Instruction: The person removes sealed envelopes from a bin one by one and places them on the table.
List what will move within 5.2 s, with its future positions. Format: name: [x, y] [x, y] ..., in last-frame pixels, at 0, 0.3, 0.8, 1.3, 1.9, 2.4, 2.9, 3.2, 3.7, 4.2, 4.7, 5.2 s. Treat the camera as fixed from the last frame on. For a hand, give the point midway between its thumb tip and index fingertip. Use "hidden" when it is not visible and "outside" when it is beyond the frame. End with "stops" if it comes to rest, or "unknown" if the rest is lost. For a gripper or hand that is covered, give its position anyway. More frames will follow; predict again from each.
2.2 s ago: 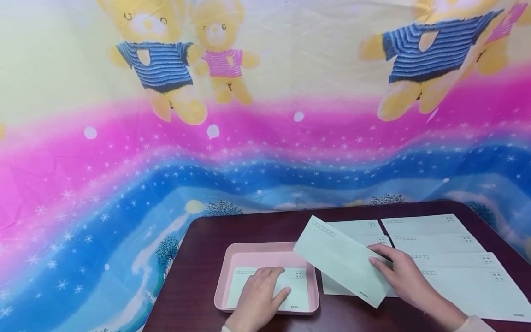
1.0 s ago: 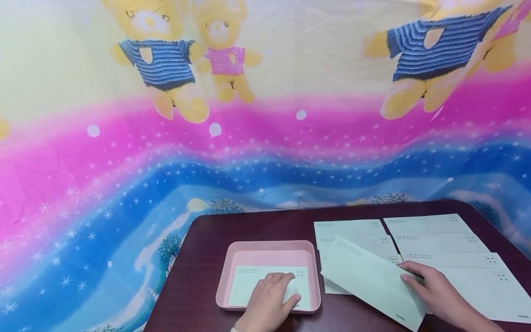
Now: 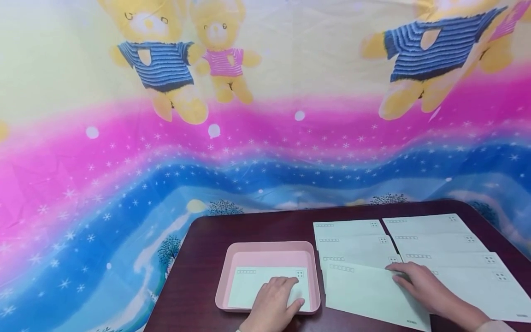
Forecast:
left hand: [303, 291] [302, 291] [304, 291] [303, 291] [302, 291] [296, 289] [284, 283] [276, 281] [267, 283] [260, 284] [254, 283] [253, 282]
right hand: [392, 277] [387, 273] [382, 275] [382, 278] [378, 277] [365, 270] [347, 270] [337, 271] [319, 275] [299, 285] [288, 285] [287, 287]

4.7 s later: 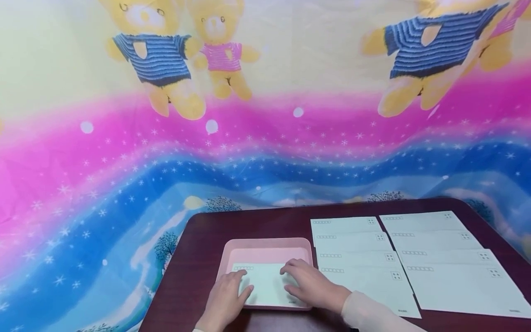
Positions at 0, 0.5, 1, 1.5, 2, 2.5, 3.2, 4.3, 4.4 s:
pale green envelope: [267, 284] [267, 284] [268, 284] [268, 281] [271, 277] [274, 266] [279, 262] [295, 264] [296, 265]
right hand: [285, 282] [284, 283] [283, 283] [283, 269] [286, 261] [288, 252] [295, 248] [315, 251] [317, 252]

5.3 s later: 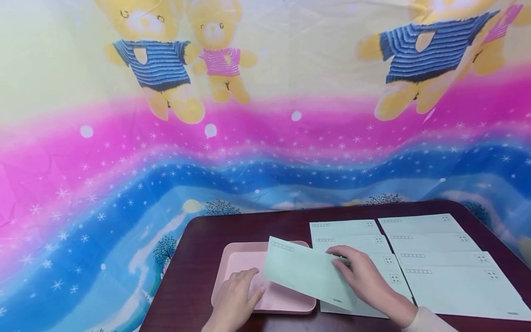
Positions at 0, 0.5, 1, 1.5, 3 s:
pale green envelope: [309, 273] [321, 274] [337, 275] [358, 280] [424, 303]
left hand: [263, 281] [269, 282] [279, 283] [292, 285] [321, 299]
right hand: [332, 259] [348, 259] [363, 261] [385, 264] [455, 291]

